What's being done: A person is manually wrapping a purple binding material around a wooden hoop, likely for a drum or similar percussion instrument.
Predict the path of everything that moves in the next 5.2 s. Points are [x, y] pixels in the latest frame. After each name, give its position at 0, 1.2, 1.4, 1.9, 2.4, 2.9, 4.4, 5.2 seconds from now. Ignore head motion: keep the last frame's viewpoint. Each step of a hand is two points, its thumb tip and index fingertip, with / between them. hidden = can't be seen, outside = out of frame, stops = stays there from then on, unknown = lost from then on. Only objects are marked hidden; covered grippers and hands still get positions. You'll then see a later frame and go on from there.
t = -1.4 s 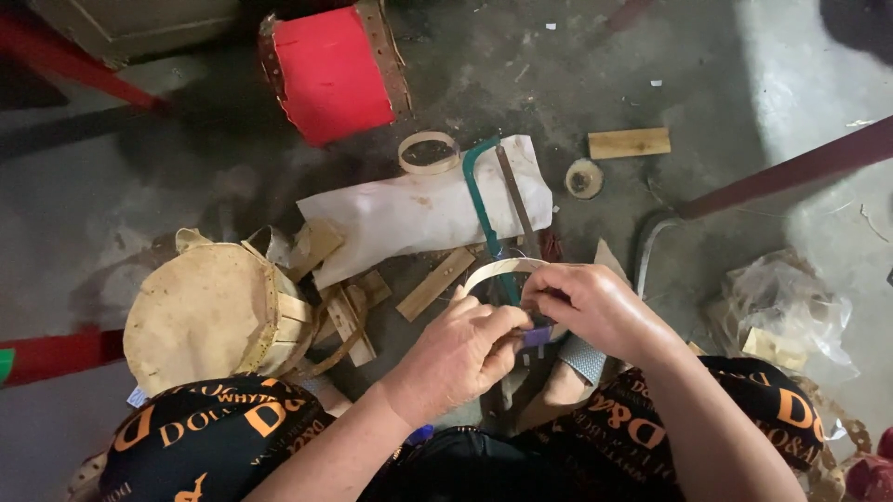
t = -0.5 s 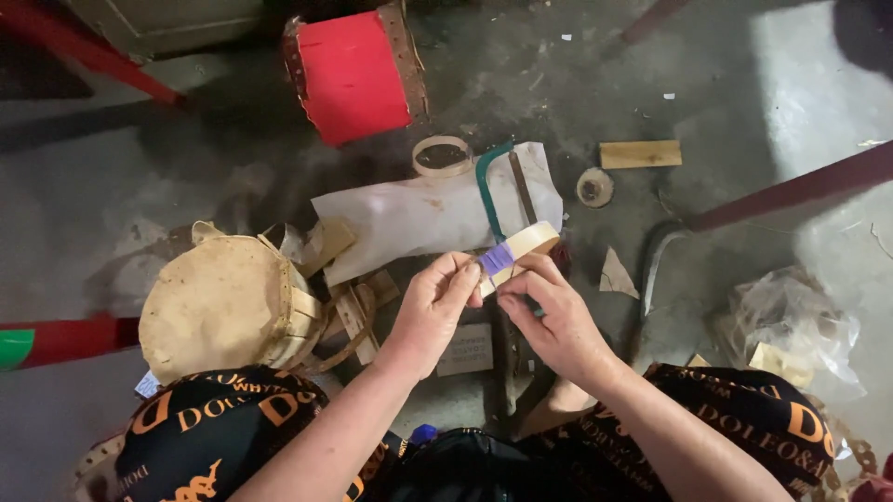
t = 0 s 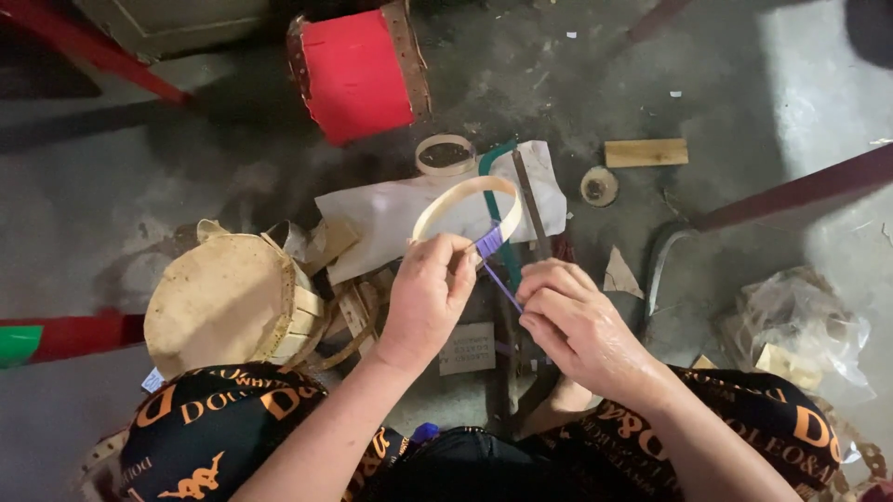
wooden hoop with purple binding: [467, 223] [513, 279] [503, 273] [518, 284] [542, 300] [533, 276] [502, 299] [516, 313]
purple binding string: [490, 245] [523, 336] [527, 308] [502, 280] [518, 294] [504, 261] [499, 290] [531, 322]
left hand: [471, 256]/[472, 255] [528, 342]/[519, 322] [516, 318]/[504, 312] [492, 281]/[492, 295] [505, 291]/[504, 307] [485, 279]/[486, 297] [476, 277]/[475, 304] [514, 306]/[494, 339]
right hand: [515, 314]/[527, 322] [553, 252]/[544, 271] [572, 247]/[558, 262] [593, 258]/[574, 272] [495, 295]/[479, 266] [506, 287]/[508, 309] [501, 344]/[500, 337] [535, 294]/[528, 294]

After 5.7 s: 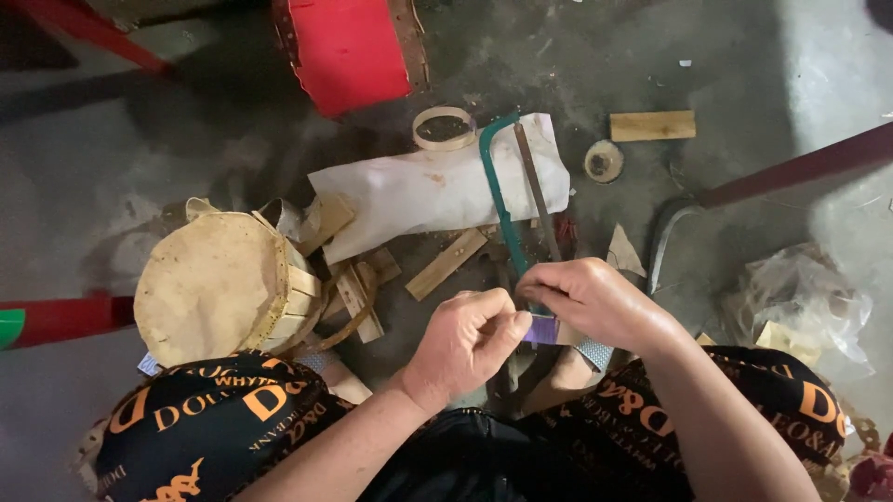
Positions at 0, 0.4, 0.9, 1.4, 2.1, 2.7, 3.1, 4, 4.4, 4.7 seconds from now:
wooden hoop with purple binding: [527, 318] [483, 259] [531, 296] [506, 268] [504, 274] [518, 304] [518, 310] [513, 313] [501, 260] [532, 282]
purple binding string: [540, 329] [460, 241] [513, 276] [491, 249] [517, 280] [548, 320] [543, 319] [538, 325] [487, 250] [508, 265]
left hand: [526, 316]/[503, 342] [440, 235]/[436, 265] [492, 270]/[487, 300] [462, 243]/[470, 279] [499, 286]/[496, 293] [526, 321]/[528, 327] [517, 323]/[523, 329] [529, 325]/[516, 336] [469, 255]/[476, 278] [495, 264]/[496, 289]
right hand: [530, 289]/[524, 300] [569, 243]/[567, 214] [492, 282]/[483, 235] [488, 300]/[487, 299] [530, 326]/[528, 316] [545, 280]/[540, 278] [540, 278]/[533, 277] [521, 295]/[517, 294] [509, 300]/[505, 299] [503, 288]/[499, 252]

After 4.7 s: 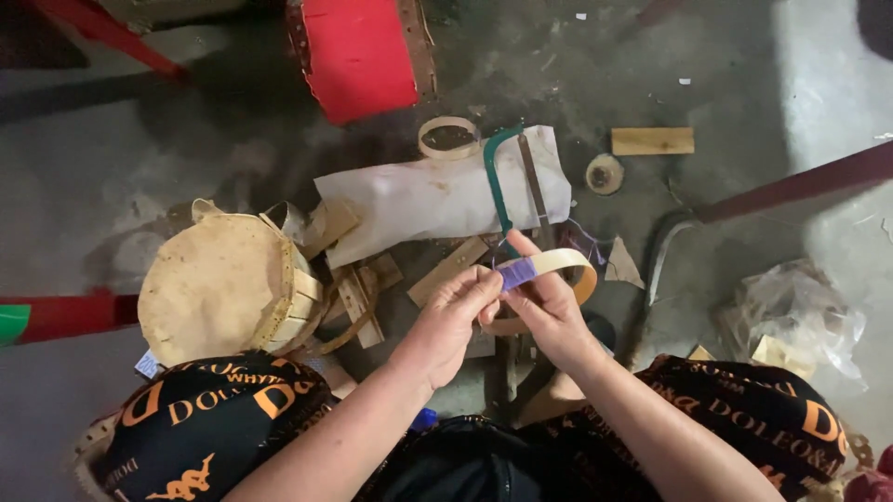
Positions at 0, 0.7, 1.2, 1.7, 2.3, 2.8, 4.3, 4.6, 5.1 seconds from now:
wooden hoop with purple binding: [539, 289] [516, 270] [477, 251] [510, 278] [516, 296] [517, 278] [522, 270] [492, 247] [472, 234]
purple binding string: [515, 272] [513, 268] [507, 264] [524, 310] [537, 323] [505, 279] [497, 254] [488, 239] [514, 272]
left hand: [502, 270]/[503, 295] [497, 286]/[500, 291] [489, 279]/[494, 281] [512, 319]/[514, 324] [520, 338]/[519, 340] [489, 282]/[489, 304] [475, 253]/[479, 281] [482, 269]/[482, 269] [488, 292]/[485, 283]
right hand: [508, 295]/[505, 259] [509, 300]/[509, 307] [518, 314]/[517, 314] [529, 301]/[534, 298] [522, 294]/[529, 296] [579, 251]/[576, 236] [498, 288]/[493, 293] [513, 292]/[511, 287] [504, 296]/[513, 293]

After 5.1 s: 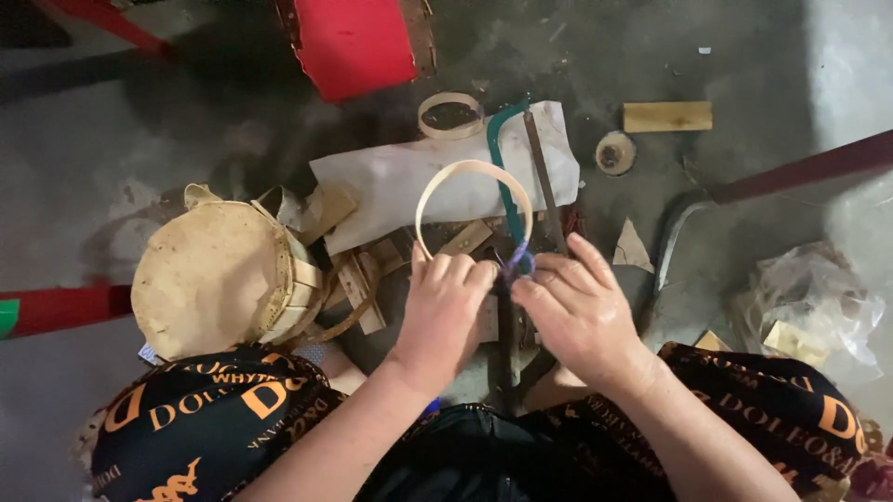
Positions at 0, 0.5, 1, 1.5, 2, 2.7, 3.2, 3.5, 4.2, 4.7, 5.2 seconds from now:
wooden hoop with purple binding: [474, 222] [503, 244] [505, 249] [520, 256] [502, 228] [518, 252] [516, 261] [503, 248] [506, 243] [515, 255] [517, 256]
purple binding string: [518, 262] [538, 286] [493, 244] [487, 236] [498, 255] [527, 306] [518, 296] [516, 279] [492, 251] [502, 259] [505, 262]
left hand: [491, 282]/[488, 273] [536, 319]/[516, 288] [485, 264]/[491, 250] [464, 248]/[479, 254] [496, 276]/[497, 265] [511, 325]/[522, 304] [516, 313]/[516, 293] [508, 300]/[508, 287] [483, 264]/[493, 271] [478, 262]/[493, 276] [478, 265]/[499, 269]
right hand: [507, 288]/[516, 284] [544, 259]/[555, 260] [593, 225]/[601, 204] [509, 291]/[504, 282] [548, 257]/[533, 263] [542, 273]/[549, 266] [538, 292]/[539, 289] [556, 283]/[554, 276] [548, 286]/[546, 252] [544, 275]/[554, 241] [533, 295]/[534, 257]

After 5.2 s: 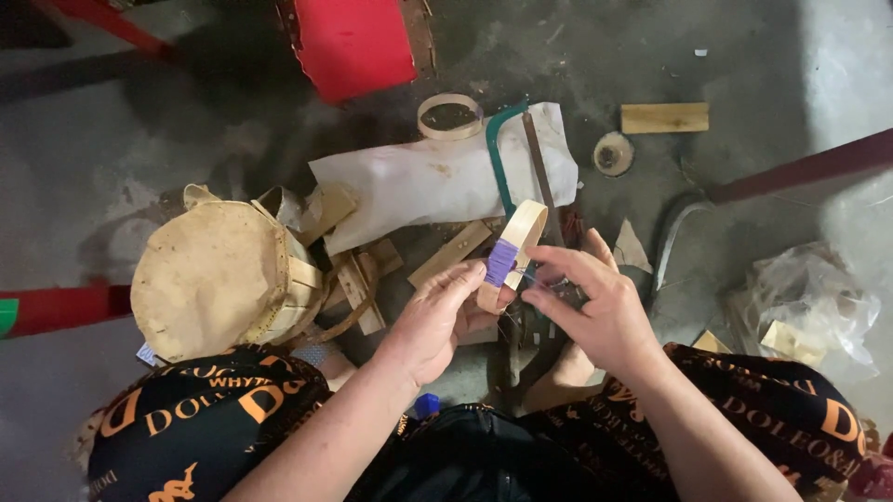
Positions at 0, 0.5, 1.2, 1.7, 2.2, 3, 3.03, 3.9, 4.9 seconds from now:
wooden hoop with purple binding: [512, 257] [517, 260] [530, 269] [517, 254] [493, 249] [509, 240] [510, 242] [503, 240] [513, 266]
purple binding string: [501, 262] [510, 267] [496, 267] [483, 256] [500, 267] [485, 257] [481, 254] [500, 275] [533, 307]
left hand: [474, 265]/[495, 270] [473, 261]/[506, 264] [466, 264]/[486, 265] [453, 253]/[478, 254] [501, 283]/[507, 277] [478, 266]/[488, 254] [477, 266]/[488, 254] [500, 289]/[510, 272] [510, 317]/[530, 313]
right hand: [529, 295]/[529, 257] [538, 274]/[534, 266] [536, 273]/[538, 269] [556, 257]/[555, 255] [553, 265]/[550, 263] [561, 263]/[564, 252] [554, 266]/[558, 251] [549, 270]/[548, 268] [541, 289]/[534, 272]

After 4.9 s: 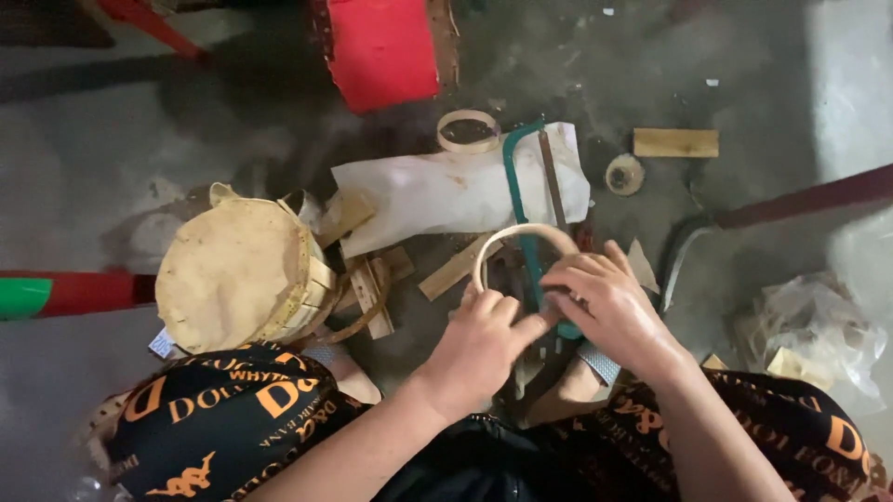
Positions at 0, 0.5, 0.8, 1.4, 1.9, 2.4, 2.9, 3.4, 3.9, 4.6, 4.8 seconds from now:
wooden hoop with purple binding: [526, 276] [491, 274] [421, 210] [400, 218] [409, 209] [429, 198] [523, 236] [530, 241] [535, 245] [525, 249] [520, 244]
wooden hoop with small purple binding: [467, 131] [467, 131] [467, 131] [467, 131] [509, 107] outside hidden hidden hidden hidden hidden
purple binding string: [544, 318] [497, 269] [396, 167] [355, 184] [364, 178] [375, 153] [485, 183] [483, 184] [492, 187] [508, 206] [499, 203]
left hand: [521, 326]/[542, 323] [495, 287]/[496, 237] [412, 212]/[408, 128] [365, 208]/[373, 155] [370, 201]/[384, 156] [379, 159]/[392, 128] [477, 202]/[493, 168] [469, 205]/[491, 172] [475, 208]/[494, 170] [488, 223]/[509, 187] [482, 217]/[500, 185]
right hand: [552, 300]/[546, 284] [545, 300]/[542, 255] [538, 284]/[535, 256] [495, 192]/[494, 165] [523, 153]/[523, 153] [574, 125]/[577, 121] [591, 299]/[591, 284] [607, 302]/[608, 287] [573, 311]/[571, 299] [552, 319]/[534, 300] [544, 311]/[530, 292]

